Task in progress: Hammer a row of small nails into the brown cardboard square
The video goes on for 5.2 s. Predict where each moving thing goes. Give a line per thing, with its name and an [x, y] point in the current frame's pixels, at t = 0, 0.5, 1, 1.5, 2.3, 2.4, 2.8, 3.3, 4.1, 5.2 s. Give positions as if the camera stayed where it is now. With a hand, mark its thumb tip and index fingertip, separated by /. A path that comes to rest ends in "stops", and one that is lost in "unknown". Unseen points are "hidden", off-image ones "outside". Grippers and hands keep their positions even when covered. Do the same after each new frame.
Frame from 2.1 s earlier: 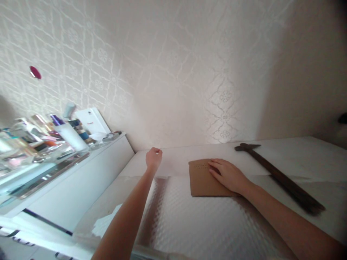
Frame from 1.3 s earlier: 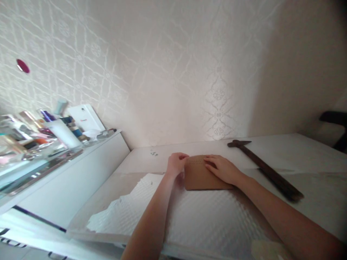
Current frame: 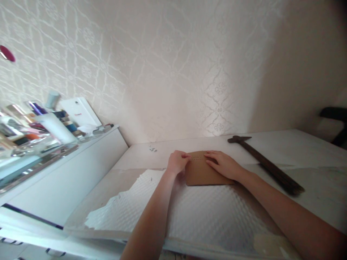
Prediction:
dark wooden-handled hammer: [263, 161] [263, 161] [263, 161] [263, 158] [256, 152] [253, 150] [233, 152] [227, 154] stops
right hand: [208, 160]/[203, 156] [208, 160]/[203, 156] [207, 161]/[203, 157] [246, 151]/[248, 144] [247, 148]/[238, 140] [241, 146]/[234, 140] [223, 152]/[214, 146] [222, 156]/[208, 150] stops

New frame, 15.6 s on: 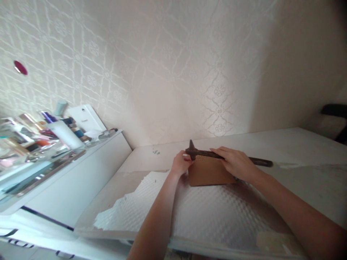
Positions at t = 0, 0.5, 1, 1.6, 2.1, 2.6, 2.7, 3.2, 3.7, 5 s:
dark wooden-handled hammer: [227, 157] [227, 156] [227, 156] [227, 155] [227, 156] [227, 156] [227, 156] [240, 154] [254, 155] [254, 161]
left hand: [192, 163]/[190, 157] [192, 163]/[190, 156] [190, 164]/[190, 156] [191, 163]/[190, 156] [192, 163]/[190, 157] [192, 163]/[191, 156] [192, 163]/[191, 156] [190, 162]/[189, 154] [192, 159]/[190, 156] [187, 155]/[189, 155]
right hand: [223, 157]/[210, 150] [224, 158]/[209, 150] [224, 157]/[209, 150] [224, 157]/[209, 150] [225, 158]/[209, 150] [224, 157]/[209, 150] [224, 158]/[209, 150] [229, 150]/[222, 141] [244, 151]/[242, 144] [208, 161]/[205, 152]

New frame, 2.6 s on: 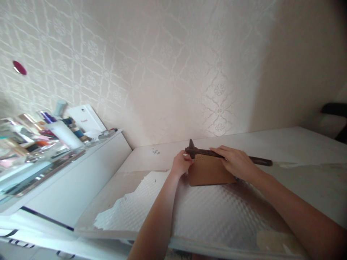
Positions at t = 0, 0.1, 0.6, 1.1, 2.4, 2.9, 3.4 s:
dark wooden-handled hammer: [227, 156] [227, 155] [240, 153] [254, 154] [255, 161] stops
left hand: [192, 163]/[190, 156] [192, 163]/[190, 156] [190, 162]/[189, 154] [192, 159]/[190, 156] [187, 155]/[189, 155] [153, 145]/[154, 146] [154, 148]/[151, 148]
right hand: [223, 157]/[209, 150] [224, 157]/[209, 150] [229, 150]/[222, 141] [244, 150]/[242, 143] [208, 161]/[205, 152] [205, 164]/[203, 158] [205, 164]/[203, 157]

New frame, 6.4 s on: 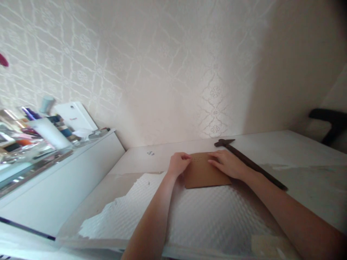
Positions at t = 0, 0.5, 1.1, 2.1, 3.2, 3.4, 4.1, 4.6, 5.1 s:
dark wooden-handled hammer: [249, 162] [249, 162] [251, 159] [224, 154] stops
left hand: [189, 160]/[192, 159] [189, 161]/[192, 160] [188, 163]/[191, 160] [189, 163]/[189, 156] [188, 166]/[190, 157] [188, 167]/[191, 157] [189, 163]/[189, 158] stops
right hand: [209, 161]/[207, 157] [219, 155]/[220, 151] [236, 152]/[236, 148] [218, 155]/[205, 149] stops

